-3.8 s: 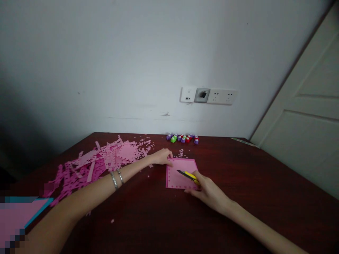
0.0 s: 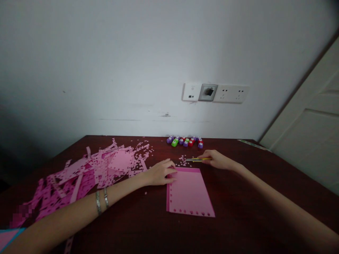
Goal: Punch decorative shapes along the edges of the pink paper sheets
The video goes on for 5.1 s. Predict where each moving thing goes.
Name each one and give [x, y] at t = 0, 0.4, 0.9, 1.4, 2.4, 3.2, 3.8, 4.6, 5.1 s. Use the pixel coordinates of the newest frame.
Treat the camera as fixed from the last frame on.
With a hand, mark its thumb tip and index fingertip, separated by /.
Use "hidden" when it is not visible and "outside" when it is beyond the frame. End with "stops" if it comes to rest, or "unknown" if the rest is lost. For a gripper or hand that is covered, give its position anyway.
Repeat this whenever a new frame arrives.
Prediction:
light pink sheet with punched edges: [189, 192] [189, 192] [189, 192] [189, 192] [188, 193] [188, 193] [189, 209] stops
stack of plain pink sheets: [187, 190] [187, 190] [187, 190] [187, 189] [186, 191] [187, 190] [188, 205] stops
left hand: [176, 181]/[178, 173] [176, 180]/[178, 173] [176, 180]/[178, 173] [182, 163]/[183, 165] [185, 163]/[189, 162] [178, 172]/[188, 167] [183, 182]/[192, 176] [180, 165]/[185, 163] [179, 162]/[183, 164]
right hand: [203, 160]/[196, 158] [203, 163]/[195, 162] [203, 162]/[195, 161] [204, 159]/[198, 156] [208, 158]/[203, 157] [209, 157]/[204, 156] [208, 158]/[204, 156] [204, 164]/[200, 160] [205, 162]/[201, 159]

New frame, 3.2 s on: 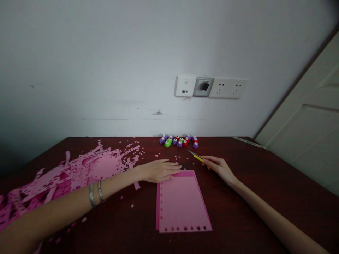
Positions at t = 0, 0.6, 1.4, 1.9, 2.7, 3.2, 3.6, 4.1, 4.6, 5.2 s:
yellow utility knife: [200, 159] [199, 159] [197, 164] [198, 163] [196, 162] [197, 161] [197, 161] [197, 161] [197, 166] [204, 157]
light pink sheet with punched edges: [182, 201] [183, 221] stops
stack of plain pink sheets: [181, 198] [182, 217] stops
bunch of pink paper punch-outs: hidden hidden [172, 167] [172, 167] [147, 160] [129, 155] hidden hidden hidden hidden
left hand: [171, 177]/[182, 171] [177, 190]/[187, 182] [173, 169]/[179, 166] [172, 166]/[177, 167] [166, 178]/[175, 173] [137, 148]/[141, 144] [149, 166]/[155, 162] [173, 172]/[175, 172] [173, 168]/[174, 170] [155, 158]/[165, 157]
right hand: [205, 160]/[199, 157] [204, 161]/[199, 158] [200, 167]/[195, 162] [201, 165]/[196, 161] [201, 165]/[197, 161] [202, 164]/[197, 160] [202, 163]/[198, 160] [202, 163]/[198, 160] [199, 168]/[194, 164] [207, 160]/[204, 156]

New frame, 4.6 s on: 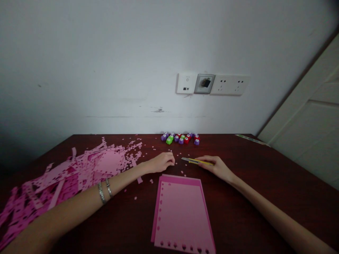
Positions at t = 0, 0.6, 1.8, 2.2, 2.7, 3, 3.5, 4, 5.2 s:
yellow utility knife: [197, 162] [205, 154] [209, 155] [208, 156] [208, 154] hidden hidden hidden hidden
left hand: [174, 164]/[175, 166] [156, 154]/[166, 154] [186, 158]/[190, 156] [160, 152]/[161, 153] [176, 155]/[177, 156] [178, 155]/[178, 155] [178, 154]/[179, 156] [178, 155]/[178, 155] [139, 135]/[137, 137]
right hand: [199, 164]/[195, 160] [207, 156]/[204, 153] [210, 156]/[207, 152] [210, 158]/[206, 154] [210, 157]/[206, 155] [197, 160]/[196, 160] [195, 158]/[196, 160] [191, 152]/[191, 154] [175, 149]/[175, 152]

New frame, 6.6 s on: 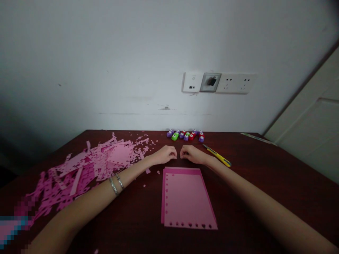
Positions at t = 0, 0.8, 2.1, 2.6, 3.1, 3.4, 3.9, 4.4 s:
left hand: [177, 157]/[177, 159] [176, 157]/[177, 159] [177, 156]/[178, 159] [150, 136]/[151, 136] [119, 132]/[116, 129] [121, 132]/[120, 129] [108, 125]/[107, 121] unknown
right hand: [183, 156]/[181, 158] [183, 156]/[182, 159] [185, 154]/[183, 156] [193, 158]/[193, 160] [194, 158]/[193, 161] [194, 158]/[191, 160] [136, 144]/[131, 146] [143, 148]/[136, 150]

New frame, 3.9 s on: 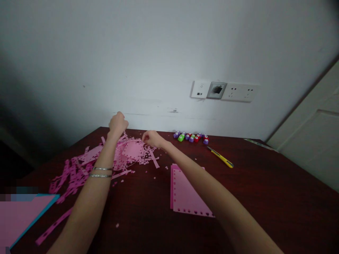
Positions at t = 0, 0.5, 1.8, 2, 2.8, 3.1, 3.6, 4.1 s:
yellow utility knife: [221, 157] [221, 157] [221, 157] [221, 157] [219, 154] [221, 151] [235, 160] [236, 190]
light pink sheet with punched edges: [190, 192] [190, 192] [190, 188] [191, 173] [192, 164] [192, 166] [206, 186] [162, 201]
stack of plain pink sheets: [188, 188] [188, 188] [191, 185] [192, 170] [194, 162] stops
right hand: [149, 141]/[144, 142] [156, 144]/[149, 146] [203, 214]/[195, 195] [203, 193]/[197, 181] [224, 159]/[223, 158] [225, 156]/[224, 156] [238, 166]/[236, 162] [237, 198]/[231, 190]

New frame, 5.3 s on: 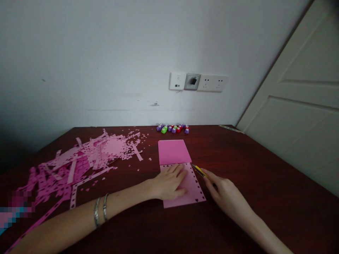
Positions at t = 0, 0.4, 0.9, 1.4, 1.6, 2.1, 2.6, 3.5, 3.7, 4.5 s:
yellow utility knife: [201, 172] [198, 172] [196, 170] [195, 170] [195, 171] [195, 173] [198, 179] [206, 195] [209, 202] [224, 199]
light pink sheet with punched edges: [182, 184] [181, 184] [181, 184] [181, 184] [181, 184] [181, 184] [181, 184] [181, 184] [181, 184] [182, 193]
left hand: [187, 192]/[188, 172] [188, 195]/[188, 169] [189, 196]/[189, 167] [191, 196]/[189, 168] [191, 196]/[190, 169] [192, 197]/[190, 170] [191, 197]/[190, 169] [192, 197]/[191, 166] [192, 197]/[190, 166] [188, 181]/[181, 172]
right hand: [206, 180]/[198, 169] [203, 179]/[195, 169] [201, 179]/[196, 169] [202, 178]/[196, 170] [203, 180]/[197, 172] [204, 185]/[196, 173] [209, 194]/[198, 179] [220, 220]/[206, 200] [228, 234]/[208, 208] [241, 223]/[224, 200]

